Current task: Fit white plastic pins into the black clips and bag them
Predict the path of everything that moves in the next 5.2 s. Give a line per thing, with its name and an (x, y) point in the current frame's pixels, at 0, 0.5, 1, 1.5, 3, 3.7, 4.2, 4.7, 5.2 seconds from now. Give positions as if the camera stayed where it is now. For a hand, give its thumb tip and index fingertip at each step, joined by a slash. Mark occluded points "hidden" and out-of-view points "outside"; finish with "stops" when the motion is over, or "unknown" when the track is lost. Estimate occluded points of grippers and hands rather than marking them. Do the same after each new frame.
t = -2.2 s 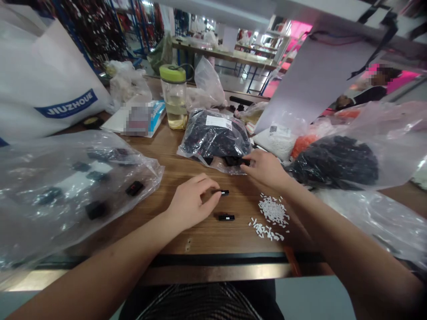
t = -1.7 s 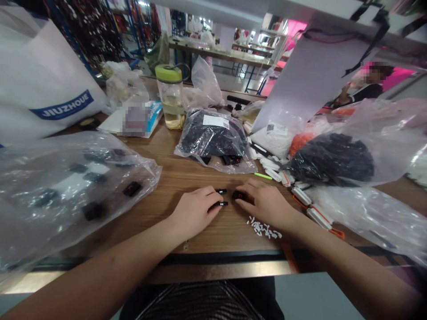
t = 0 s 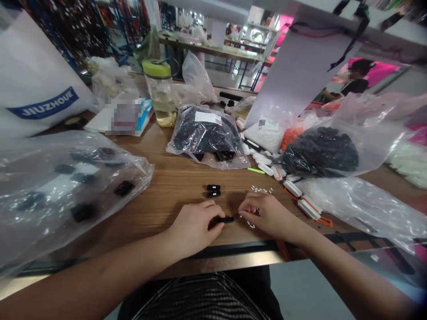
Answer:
black plastic clip: (225, 220) (221, 220) (220, 219) (220, 218) (219, 219) (222, 217) (222, 217) (217, 218) (216, 217)
right hand: (242, 211)/(242, 217) (230, 216)/(230, 221) (229, 220)/(233, 228) (231, 221)/(228, 225) (231, 224)/(227, 225) (248, 206)/(251, 213) (247, 206)/(248, 211) (225, 217)/(226, 220) (225, 218)/(228, 225)

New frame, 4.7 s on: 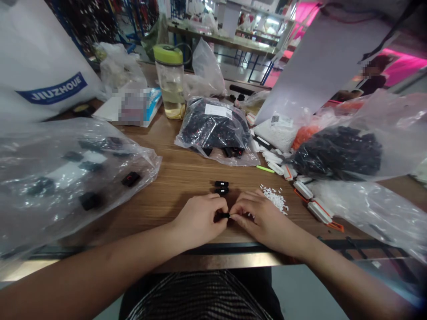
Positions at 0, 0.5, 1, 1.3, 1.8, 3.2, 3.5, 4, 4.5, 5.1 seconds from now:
black plastic clip: (225, 215) (223, 215) (226, 215) (224, 215) (224, 215) (218, 195) stops
black plastic clip: hidden hidden hidden hidden hidden (231, 152) (228, 149) (240, 176) (228, 224) (228, 220)
left hand: (223, 218)/(225, 219) (223, 219)/(222, 219) (223, 218)/(226, 218) (221, 218)/(224, 219) (223, 218)/(225, 218) (219, 197)/(214, 197) (216, 194)/(214, 198) (225, 201)/(226, 192) (230, 225)/(237, 224) (225, 224)/(228, 223)
right hand: (233, 215)/(234, 218) (233, 216)/(236, 223) (235, 213)/(231, 217) (233, 213)/(234, 219) (235, 218)/(232, 222) (239, 155)/(235, 154) (227, 155)/(228, 148) (237, 181)/(237, 177) (279, 186)/(273, 187) (286, 191)/(284, 194)

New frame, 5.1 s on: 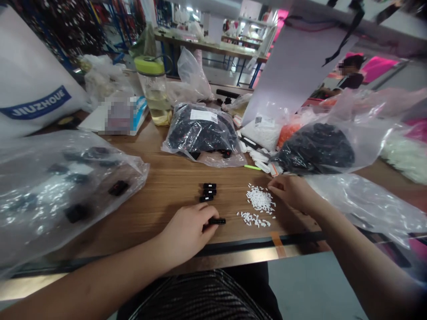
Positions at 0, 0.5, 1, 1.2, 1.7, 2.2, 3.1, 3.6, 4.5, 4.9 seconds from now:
right hand: (273, 188)/(272, 192) (225, 224)/(224, 227) (223, 223)/(220, 227) (224, 225)/(219, 225) (223, 229)/(218, 230) (225, 230)/(218, 230) (263, 185)/(262, 188) (255, 189)/(256, 194) (221, 225)/(219, 230) (222, 227)/(220, 230)

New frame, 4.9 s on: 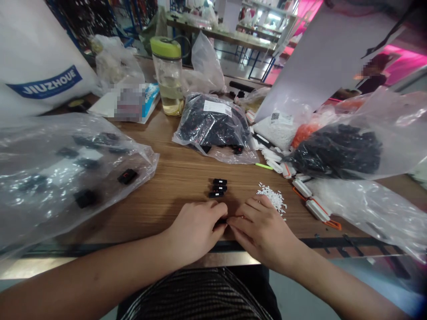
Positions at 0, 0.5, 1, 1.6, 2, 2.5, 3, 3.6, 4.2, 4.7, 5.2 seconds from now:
black plastic clip: (222, 221) (216, 201) stops
black plastic clip: hidden hidden (240, 149) (240, 156) (234, 223) (230, 228) stops
left hand: (221, 223)/(220, 223) (209, 203)/(208, 204) (217, 199)/(212, 201) (223, 204)/(225, 206) (232, 231)/(238, 222) (226, 230)/(233, 229) (226, 234)/(235, 235) (226, 232)/(235, 232) (225, 233)/(229, 232) stops
right hand: (233, 225)/(229, 227) (254, 201)/(251, 203) (238, 149)/(241, 153) (240, 161)/(238, 153) (239, 225)/(236, 195) (287, 202)/(285, 192) (290, 208)/(285, 208) (294, 209)/(291, 211) (286, 206)/(286, 207) (241, 230)/(239, 235) (240, 231)/(238, 236)

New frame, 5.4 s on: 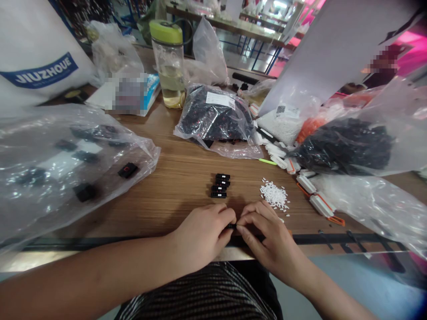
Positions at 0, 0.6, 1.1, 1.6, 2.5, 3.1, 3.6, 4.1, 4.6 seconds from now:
black plastic clip: (231, 226) (231, 226) (233, 227) (234, 226) (233, 227) (235, 227) (230, 227) (230, 227) (218, 204)
left hand: (227, 228)/(231, 231) (228, 228)/(230, 231) (228, 230)/(231, 230) (228, 229)/(231, 230) (227, 229)/(231, 230) (227, 231)/(231, 229) (226, 228)/(228, 231) (225, 227)/(226, 229) (211, 206)/(212, 204)
right hand: (242, 226)/(241, 232) (245, 228)/(237, 230) (260, 226)/(252, 223) (292, 202)/(291, 208) (292, 204)/(291, 207) (252, 228)/(253, 236) (238, 230)/(239, 237) (247, 234)/(237, 233) (269, 232)/(261, 230)

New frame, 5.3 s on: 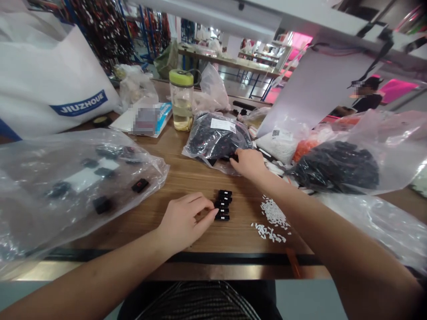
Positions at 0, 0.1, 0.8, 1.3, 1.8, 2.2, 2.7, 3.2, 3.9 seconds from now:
black plastic clip: (233, 158) (234, 158) (242, 231) (238, 239) (225, 248) (219, 242) stops
left hand: (214, 209)/(210, 215) (215, 210)/(212, 216) (233, 247)/(236, 224) (229, 244)/(233, 233) (224, 251)/(232, 249) (216, 245)/(223, 240) (214, 244)/(221, 240) (214, 245)/(216, 244) (214, 246)/(217, 245)
right hand: (233, 159)/(236, 157) (235, 161)/(235, 157) (251, 235)/(253, 231) (248, 246)/(253, 249) (278, 238)/(274, 235) (290, 226)/(287, 229) (297, 228)/(293, 230) (279, 231)/(281, 236) (228, 240)/(231, 246)

